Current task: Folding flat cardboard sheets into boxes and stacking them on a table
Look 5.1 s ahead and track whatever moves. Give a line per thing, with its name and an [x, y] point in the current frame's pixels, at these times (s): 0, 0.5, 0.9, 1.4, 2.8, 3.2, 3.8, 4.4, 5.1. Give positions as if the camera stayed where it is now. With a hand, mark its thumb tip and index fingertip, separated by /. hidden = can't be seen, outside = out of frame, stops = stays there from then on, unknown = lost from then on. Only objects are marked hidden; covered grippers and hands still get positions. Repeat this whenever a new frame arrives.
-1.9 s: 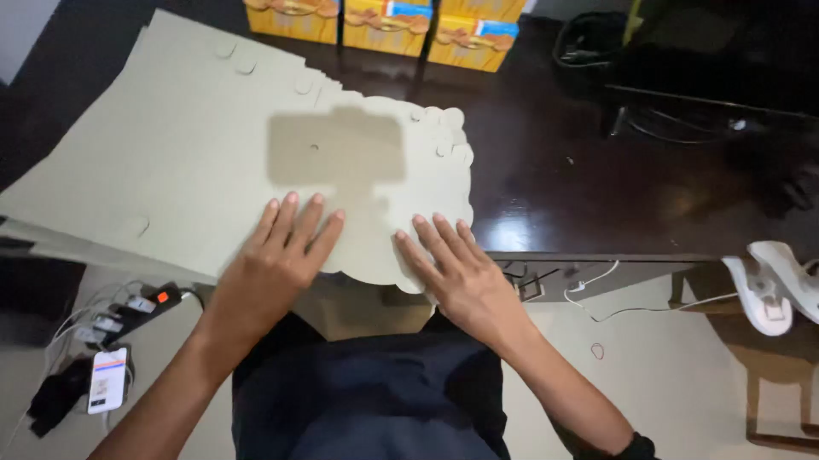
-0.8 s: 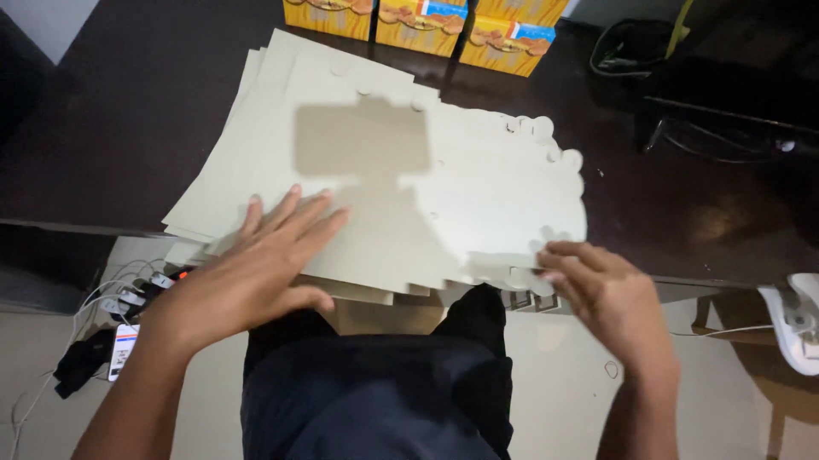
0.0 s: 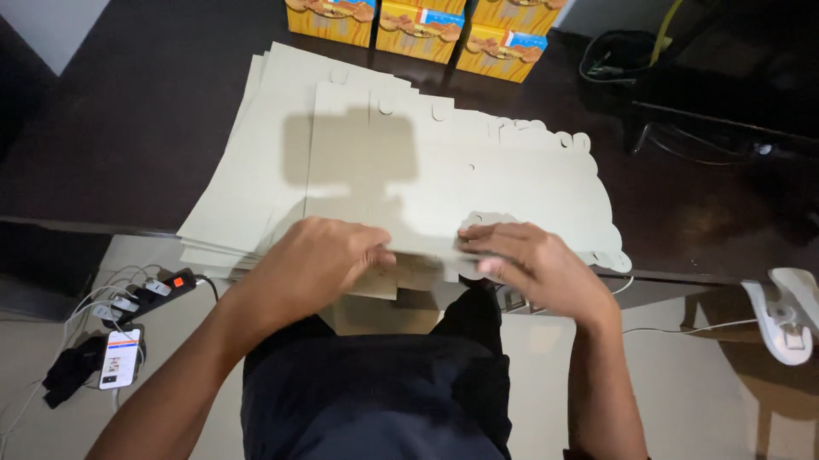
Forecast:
printed cardboard box sheet with scalloped lid: [454, 185] [447, 177] [451, 171] [451, 176] [467, 235] [363, 209] [342, 178] [348, 164] [348, 179]
left hand: [390, 265]/[382, 254] [379, 216]/[372, 210] [377, 223]/[373, 186] [377, 216]/[375, 182] [447, 365]/[454, 342] [333, 360]/[274, 301] [297, 242]/[283, 203] [428, 218]/[440, 216] [485, 226]/[480, 231]
right hand: [468, 266]/[463, 256] [468, 213]/[479, 224] [460, 214]/[459, 190] [456, 215]/[445, 188] [502, 178]/[496, 179] [441, 85]/[440, 104] [484, 263]/[467, 210] [521, 249]/[504, 242] [512, 260]/[517, 253]

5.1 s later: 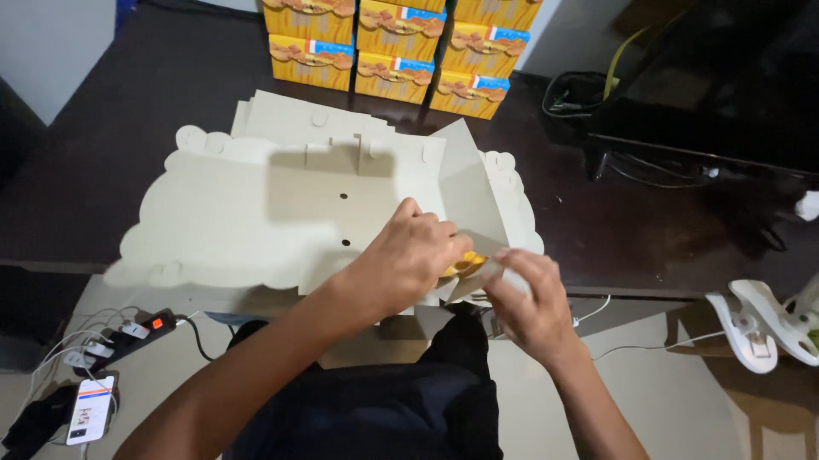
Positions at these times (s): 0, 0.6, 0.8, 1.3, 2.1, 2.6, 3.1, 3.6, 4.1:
printed cardboard box sheet with scalloped lid: [326, 215] [339, 207] [331, 205] [333, 204] [324, 246] [321, 249] [312, 241] [334, 227] [333, 220]
left hand: [457, 254]/[454, 260] [458, 311]/[447, 269] [456, 271]/[455, 233] [425, 247]/[438, 240] [444, 267]/[491, 250] [456, 298]/[466, 277] [443, 264]/[442, 273] [410, 296]/[405, 243] [406, 277]/[404, 254]
right hand: [484, 286]/[487, 279] [470, 257]/[478, 243] [455, 256]/[458, 251] [431, 298]/[424, 288] [470, 282]/[460, 283] [470, 271]/[485, 263] [455, 265]/[461, 239] [479, 242]/[469, 234] [394, 323]/[400, 307]

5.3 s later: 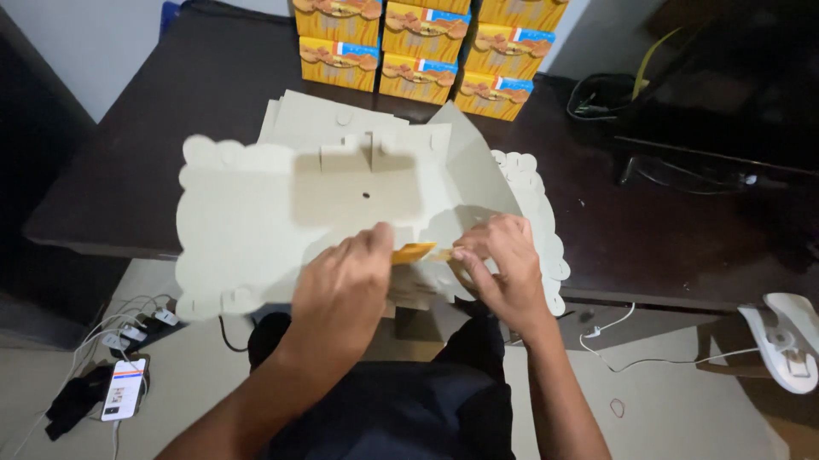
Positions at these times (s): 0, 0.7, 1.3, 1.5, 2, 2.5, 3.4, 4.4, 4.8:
printed cardboard box sheet with scalloped lid: [352, 215] [406, 160] [419, 152] [425, 155] [421, 156] [415, 154] [420, 181] [418, 171] [428, 151]
left hand: [384, 256]/[381, 256] [474, 225]/[473, 242] [461, 215]/[459, 222] [408, 201]/[407, 204] [381, 224]/[380, 222] [391, 230]/[391, 223] [428, 230]/[442, 222] [356, 203]/[350, 218] [389, 189]/[409, 186]
right hand: [454, 250]/[453, 250] [446, 260]/[444, 272] [449, 255]/[447, 266] [451, 254]/[451, 272] [447, 261]/[444, 282] [441, 260]/[442, 275] [444, 275]/[482, 285] [524, 254]/[522, 249] [489, 261]/[501, 254]

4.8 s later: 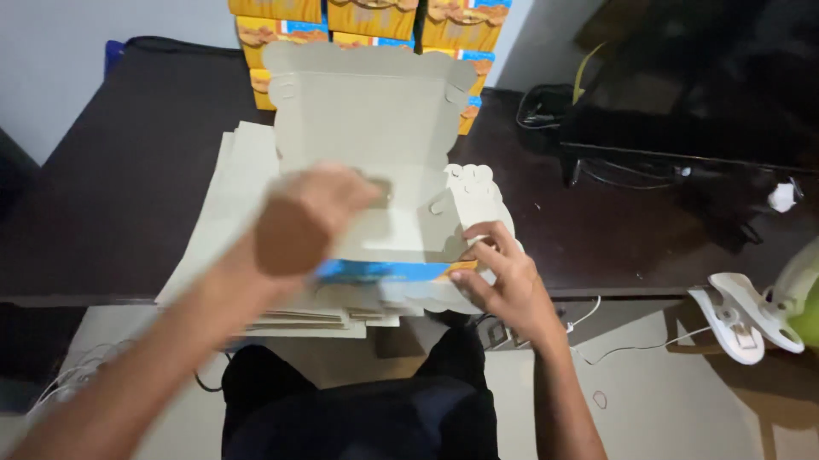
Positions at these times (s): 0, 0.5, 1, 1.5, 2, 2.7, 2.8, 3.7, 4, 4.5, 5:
printed cardboard box sheet with scalloped lid: [381, 172] [387, 190] [386, 196] [387, 188] [408, 194] [398, 190] [399, 189] [393, 187] [394, 186] [387, 187] [385, 183]
left hand: [348, 213]/[366, 208] [421, 320]/[415, 315] [401, 284]/[396, 284] [396, 265]/[393, 265] [381, 275]/[398, 280] [394, 273]/[406, 277] [393, 276]/[411, 274] [390, 278]/[420, 247] [386, 275]/[419, 240] [384, 279]/[417, 245] [382, 287]/[408, 251]
right hand: [451, 273]/[463, 265] [455, 278]/[420, 278] [429, 288]/[423, 293] [425, 297]/[419, 289] [411, 283]/[406, 282] [408, 277]/[410, 276] [409, 279]/[410, 279] [410, 277]/[410, 278] [411, 277]/[411, 278] [408, 278]/[403, 277] [395, 278]/[398, 286]

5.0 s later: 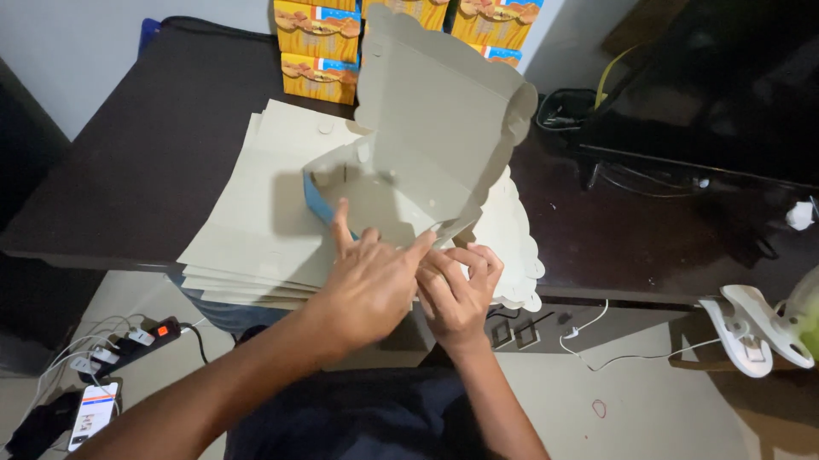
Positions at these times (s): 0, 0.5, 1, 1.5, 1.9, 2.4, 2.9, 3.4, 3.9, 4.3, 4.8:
printed cardboard box sheet with scalloped lid: [412, 172] [405, 173] [399, 168] [430, 181] [428, 185] [434, 187] [434, 183] [431, 184] [429, 181] [422, 176] [421, 176]
left hand: [402, 273]/[429, 240] [389, 265]/[397, 249] [376, 251]/[377, 245] [388, 251]/[378, 256] [376, 261]/[377, 263] [418, 264]/[436, 262] [410, 267]/[426, 275] [415, 280]/[417, 285] [439, 266]/[430, 259] [436, 253]/[431, 257] [439, 256]/[434, 254]
right hand: [416, 265]/[417, 274] [462, 247]/[466, 232] [450, 251]/[439, 226] [450, 260]/[455, 254] [440, 282]/[441, 278] [442, 293]/[455, 276] [455, 268]/[468, 266] [456, 249]/[463, 254] [444, 258]/[452, 258] [421, 288]/[441, 271] [426, 274]/[424, 277]

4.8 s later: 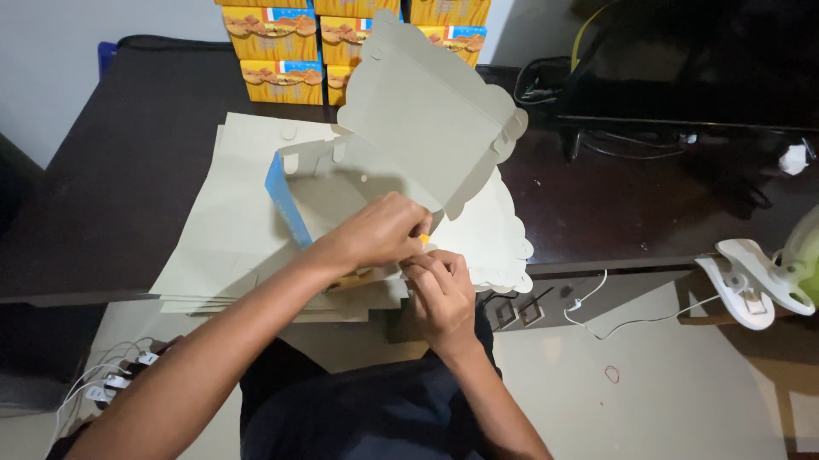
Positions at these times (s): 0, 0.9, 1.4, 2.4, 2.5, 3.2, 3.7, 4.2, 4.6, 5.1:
printed cardboard box sheet with scalloped lid: [390, 169] [395, 179] [391, 188] [387, 189] [387, 189] [394, 183] [392, 178] [395, 181] [392, 200] [397, 191]
left hand: [420, 247]/[415, 246] [389, 244]/[415, 217] [409, 255]/[435, 242] [427, 277]/[411, 280] [438, 276]/[415, 280] [423, 264]/[427, 259] [422, 256]/[424, 249] [399, 263]/[412, 247] [369, 274]/[409, 254] [365, 264]/[370, 218]
right hand: [405, 268]/[404, 271] [416, 261]/[413, 261] [426, 257]/[423, 263] [433, 262]/[433, 266] [435, 262]/[438, 266] [435, 268]/[464, 232] [431, 270]/[445, 239] [420, 275]/[429, 245] [448, 274]/[473, 237] [447, 258]/[471, 226]

